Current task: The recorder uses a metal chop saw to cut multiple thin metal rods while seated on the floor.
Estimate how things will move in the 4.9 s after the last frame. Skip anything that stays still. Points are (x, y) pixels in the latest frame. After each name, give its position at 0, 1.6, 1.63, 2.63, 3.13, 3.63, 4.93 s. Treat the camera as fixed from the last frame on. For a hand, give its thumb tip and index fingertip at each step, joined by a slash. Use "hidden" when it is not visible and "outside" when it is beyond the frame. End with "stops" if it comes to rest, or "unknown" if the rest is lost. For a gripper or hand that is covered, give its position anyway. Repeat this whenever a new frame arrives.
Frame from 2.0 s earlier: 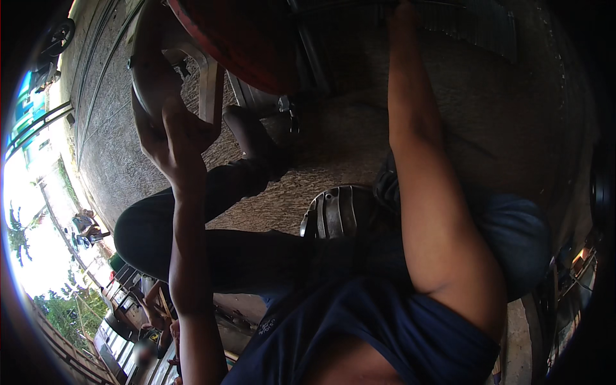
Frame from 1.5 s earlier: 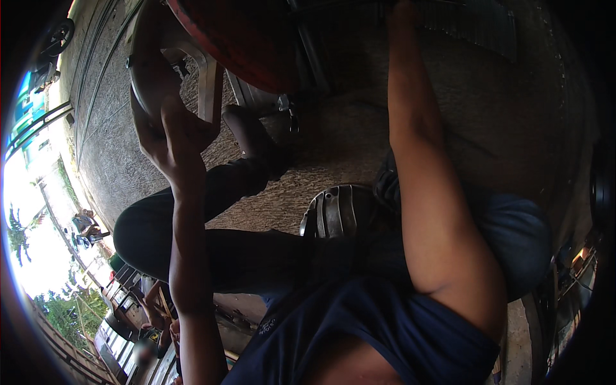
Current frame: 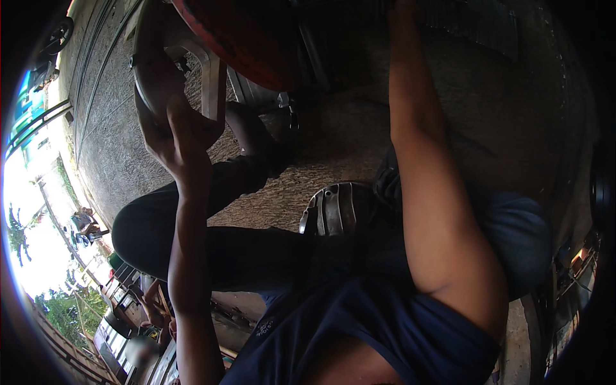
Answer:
chop saw with red blade guard: (212, 46) (210, 42) (209, 44) (207, 56) (207, 58) (208, 60) (207, 52)
metal vise crank handle: (292, 114) (292, 114) (292, 114) (293, 123) (287, 128) (288, 131) (265, 135)
left hand: (176, 95)/(145, 76) (182, 89)/(151, 69) (181, 89)/(149, 70) (186, 85)/(148, 68) (185, 85)/(152, 67) (185, 86)/(157, 66) (184, 92)/(146, 72)
right hand: outside/(402, 3) (353, 79)/(356, 66) (336, 97)/(338, 81) (304, 104)/(318, 95) (289, 104)/(301, 93) (300, 95)/(303, 96) (320, 69)/(335, 74)

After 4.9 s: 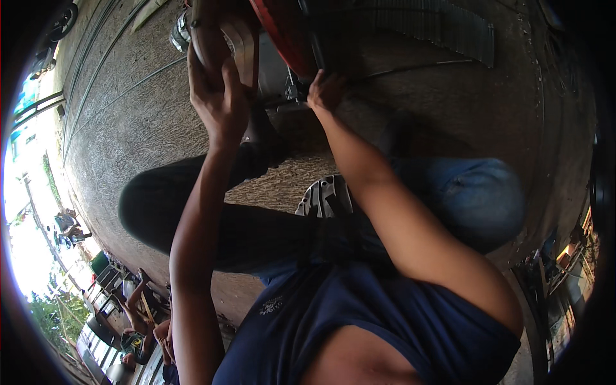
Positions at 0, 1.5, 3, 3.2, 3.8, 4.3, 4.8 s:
chop saw with red blade guard: (255, 34) (250, 30) (240, 10) (240, 11) (236, 6) stops
left hand: (233, 60)/(194, 40) (234, 58)/(197, 39) (225, 26)/(225, 32) (226, 27)/(224, 35) (227, 28)/(223, 37) (225, 27)/(222, 36) (228, 37)/(223, 45)
right hand: (321, 71)/(333, 77) (318, 91)/(305, 95) (245, 7)/outside (245, 7)/outside (239, 11)/outside (223, 4)/outside (230, 9)/outside

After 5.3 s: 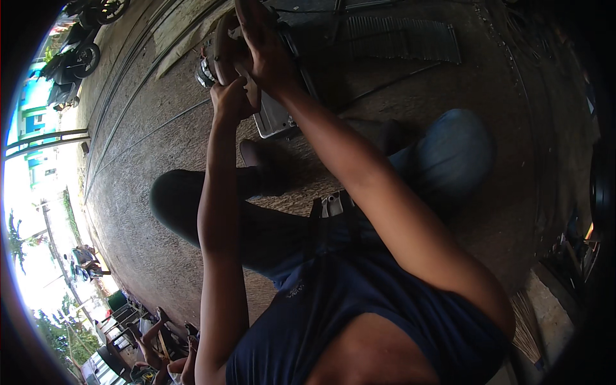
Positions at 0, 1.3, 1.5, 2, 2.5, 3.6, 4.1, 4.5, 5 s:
chop saw with red blade guard: (244, 52) (244, 63) stops
left hand: (244, 79)/(240, 83) (248, 77)/(249, 84) stops
right hand: (238, 58)/(243, 23) (247, 55)/(249, 18) (249, 56)/(247, 19) (245, 55)/(244, 20) (244, 56)/(245, 22) (245, 55)/(244, 21) (250, 54)/(245, 20) (251, 56)/(248, 23) (256, 55)/(254, 28)

